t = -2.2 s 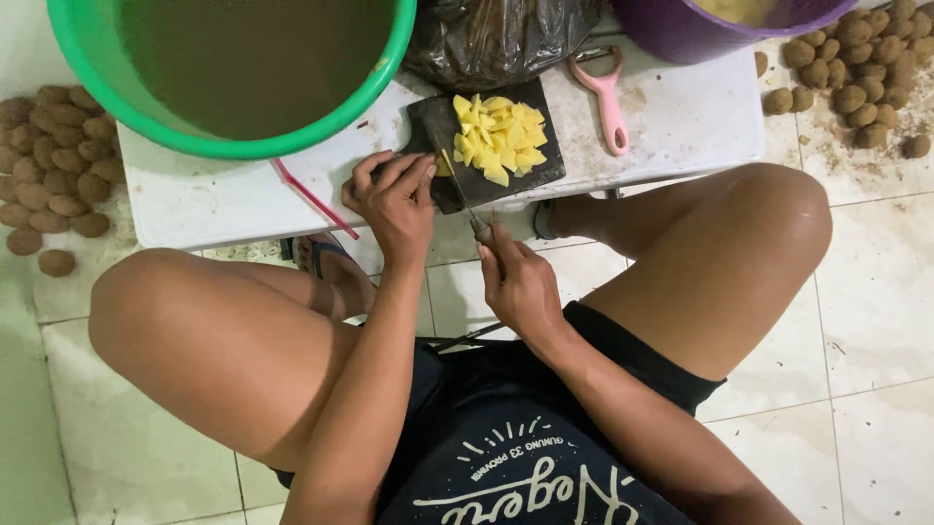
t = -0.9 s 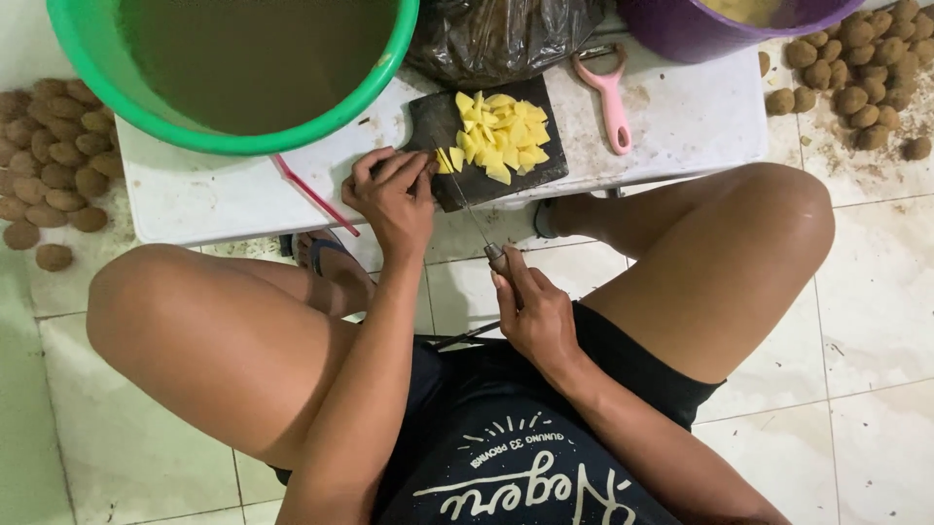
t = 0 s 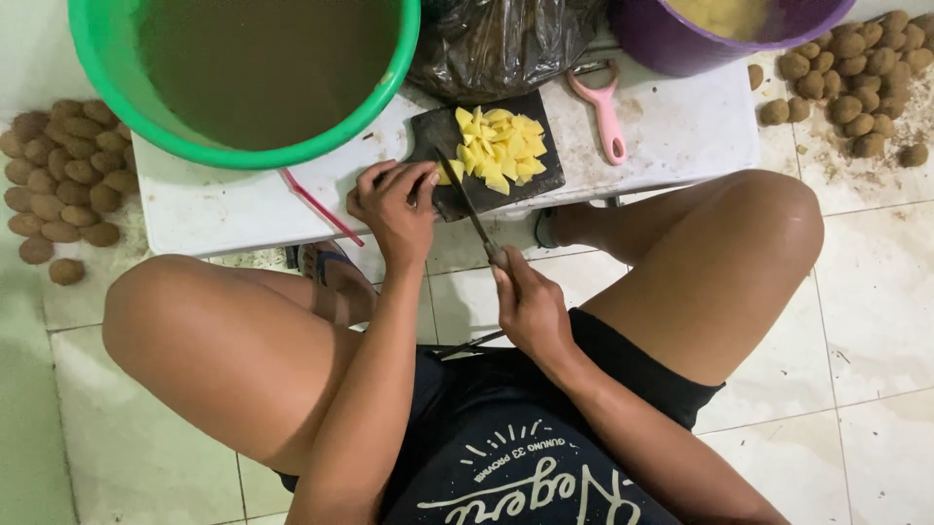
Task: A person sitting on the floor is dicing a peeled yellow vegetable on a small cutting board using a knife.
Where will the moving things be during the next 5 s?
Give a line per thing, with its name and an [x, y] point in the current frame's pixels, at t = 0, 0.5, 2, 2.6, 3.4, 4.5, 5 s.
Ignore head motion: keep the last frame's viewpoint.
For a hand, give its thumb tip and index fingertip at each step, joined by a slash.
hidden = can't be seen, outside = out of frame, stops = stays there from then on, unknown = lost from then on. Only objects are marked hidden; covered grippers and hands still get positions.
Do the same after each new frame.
left hand: [436, 168]/[435, 165] [456, 185]/[432, 178] [425, 184]/[429, 177] [427, 177]/[430, 172] [430, 183]/[432, 181] stops
right hand: [492, 270]/[498, 244] [505, 282]/[512, 259] [491, 273]/[498, 244] [476, 246]/[480, 219] [500, 280]/[506, 251] [482, 262]/[489, 234] [505, 277]/[510, 257]

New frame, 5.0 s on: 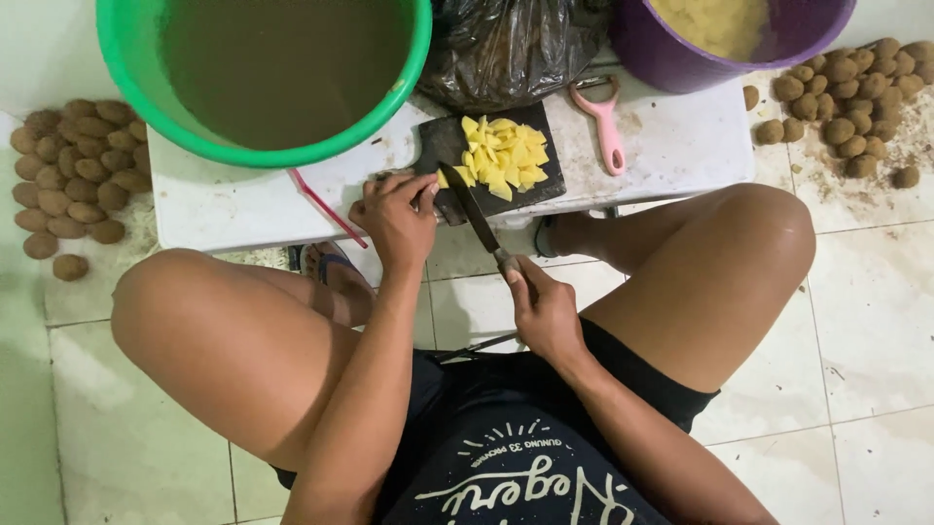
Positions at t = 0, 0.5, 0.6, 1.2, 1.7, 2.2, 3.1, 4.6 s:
kitchen knife: [487, 238] [482, 236] [482, 236] [483, 233] [481, 234] [481, 238] [473, 224] [571, 210]
left hand: [436, 183]/[436, 181] [431, 184]/[432, 180] [430, 182]/[434, 177] [437, 185]/[436, 174] [428, 184]/[432, 177] [427, 188]/[431, 179] [431, 185]/[435, 180] [418, 181]/[437, 142]
right hand: [506, 277]/[510, 258] [504, 282]/[511, 254] [505, 280]/[509, 253] [504, 281]/[510, 251] [501, 283]/[507, 255] [500, 284]/[505, 253] [484, 261]/[489, 236] [589, 263]/[606, 232]

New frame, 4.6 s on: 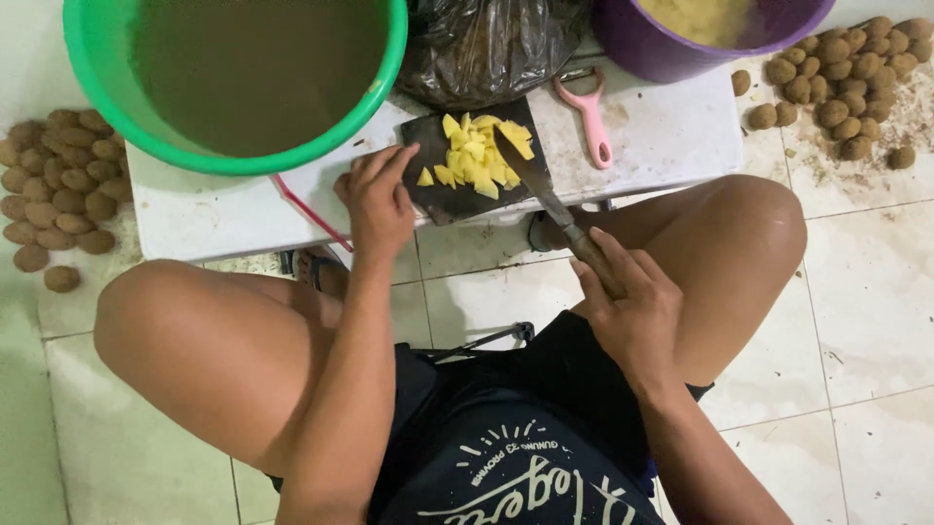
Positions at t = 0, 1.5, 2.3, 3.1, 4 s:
kitchen knife: [555, 209] [461, 231] [463, 236] [472, 241] [464, 239]
left hand: [403, 182]/[421, 143] [414, 179]/[418, 177] stops
right hand: [575, 261]/[590, 230] [473, 273]/[479, 243] [481, 280]/[485, 248] stops

